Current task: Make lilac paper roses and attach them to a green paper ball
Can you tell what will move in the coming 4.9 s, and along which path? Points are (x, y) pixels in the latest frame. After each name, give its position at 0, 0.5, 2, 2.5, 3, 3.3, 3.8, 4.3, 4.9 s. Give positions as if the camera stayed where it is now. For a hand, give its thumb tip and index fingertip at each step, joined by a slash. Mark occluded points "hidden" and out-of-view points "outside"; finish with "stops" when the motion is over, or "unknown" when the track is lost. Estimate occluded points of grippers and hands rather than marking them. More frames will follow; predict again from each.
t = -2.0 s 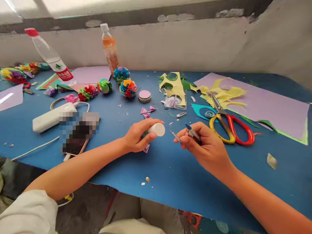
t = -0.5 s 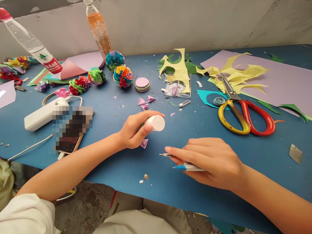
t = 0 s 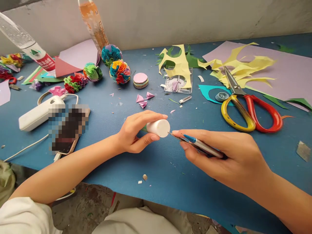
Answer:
blue and silver drawing compass: (201, 146) (202, 149) hidden hidden (197, 141) (200, 144) (200, 148) (199, 147) (182, 126)
left hand: (158, 142)/(168, 119) (159, 142)/(171, 121) (156, 134)/(166, 117) (157, 130)/(169, 116) (158, 133)/(167, 116) (159, 135)/(167, 115) (161, 139)/(169, 119) (160, 138)/(168, 118) (169, 143)/(167, 124)

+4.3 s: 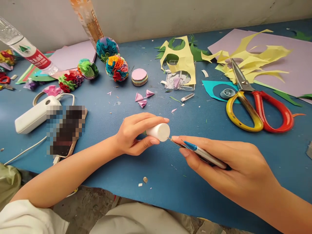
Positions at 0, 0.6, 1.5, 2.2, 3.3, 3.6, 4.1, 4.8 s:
blue and silver drawing compass: (203, 153) (183, 129) stops
left hand: (159, 145)/(169, 122) (169, 149)/(167, 129) (175, 146)/(172, 123) (173, 143)/(175, 126) (173, 145)/(177, 124) (171, 143)/(172, 122) (170, 139)/(169, 121) (169, 138)/(168, 124)
right hand: (186, 147)/(172, 140) (177, 137)/(175, 124) (183, 136)/(176, 136) (179, 132)/(183, 136) (181, 134)/(176, 135) (182, 134)/(178, 138) (183, 135)/(182, 141) (187, 135)/(184, 141)

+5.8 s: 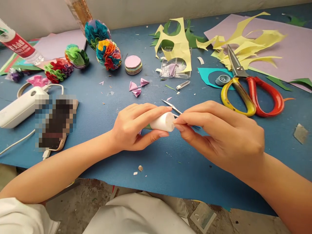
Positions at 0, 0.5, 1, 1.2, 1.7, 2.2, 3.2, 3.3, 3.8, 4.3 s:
left hand: (169, 136)/(171, 112) (167, 135)/(171, 111) (166, 136)/(169, 111) (162, 135)/(169, 110) (165, 136)/(169, 111) (168, 134)/(168, 109) (170, 130)/(166, 111) (170, 129)/(167, 112) (169, 128)/(170, 113) (170, 132)/(171, 112)
right hand: (179, 122)/(175, 124) (181, 120)/(179, 126) (186, 116)/(186, 123) (186, 116)/(187, 124) (190, 117)/(189, 126) (193, 113)/(188, 113) (178, 118)/(173, 122) (179, 118)/(174, 123) (182, 117)/(181, 123) (181, 116)/(182, 122)

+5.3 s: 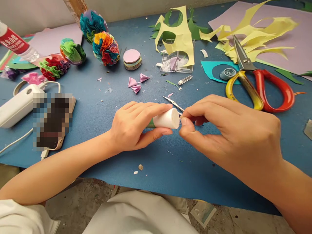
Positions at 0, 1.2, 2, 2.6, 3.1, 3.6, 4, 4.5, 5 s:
white and green glue stick: (163, 120) (162, 123) (157, 121) (159, 127) (159, 132) (162, 131) (163, 132) (164, 131) (166, 133)
left hand: (172, 134)/(170, 109) (169, 134)/(169, 113) (164, 133)/(168, 113) (164, 140)/(170, 119) (165, 147)/(172, 124) (167, 147)/(176, 120) (168, 145)/(177, 122) (170, 145)/(177, 121) (171, 146)/(176, 123)
right hand: (187, 114)/(186, 121) (189, 113)/(190, 120) (177, 123)/(173, 116) (186, 117)/(188, 123) (198, 108)/(204, 114) (197, 106)/(195, 108) (188, 131)/(176, 137) (180, 133)/(175, 138) (183, 127)/(182, 132)

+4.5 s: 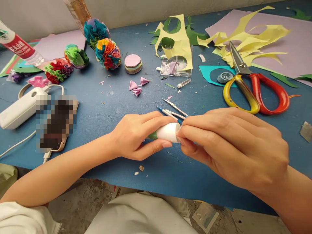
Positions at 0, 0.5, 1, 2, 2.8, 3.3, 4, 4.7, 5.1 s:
left hand: (170, 146)/(176, 123) (171, 147)/(176, 125) (172, 145)/(177, 121) (173, 145)/(176, 122) (174, 150)/(177, 123) (174, 150)/(177, 124) (174, 150)/(176, 124) (176, 153)/(176, 127) (176, 154)/(178, 127)
right hand: (179, 134)/(174, 139) (182, 128)/(181, 134) (183, 128)/(180, 130) (193, 119)/(198, 127) (188, 131)/(179, 134) (185, 129)/(183, 134) (186, 130)/(181, 133) (186, 128)/(188, 131) (206, 110)/(202, 119)

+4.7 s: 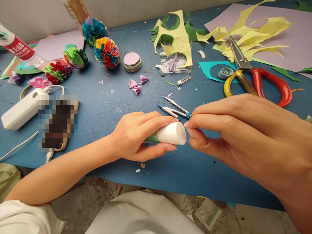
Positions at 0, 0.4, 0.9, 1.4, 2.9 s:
left hand: (177, 149)/(177, 123) (176, 150)/(178, 123) (174, 149)/(178, 122) (177, 152)/(180, 125) (173, 161)/(184, 131)
right hand: (186, 124)/(189, 126) (206, 105)/(202, 114) (186, 125)/(182, 129) (185, 122)/(187, 126) (195, 108)/(196, 114)

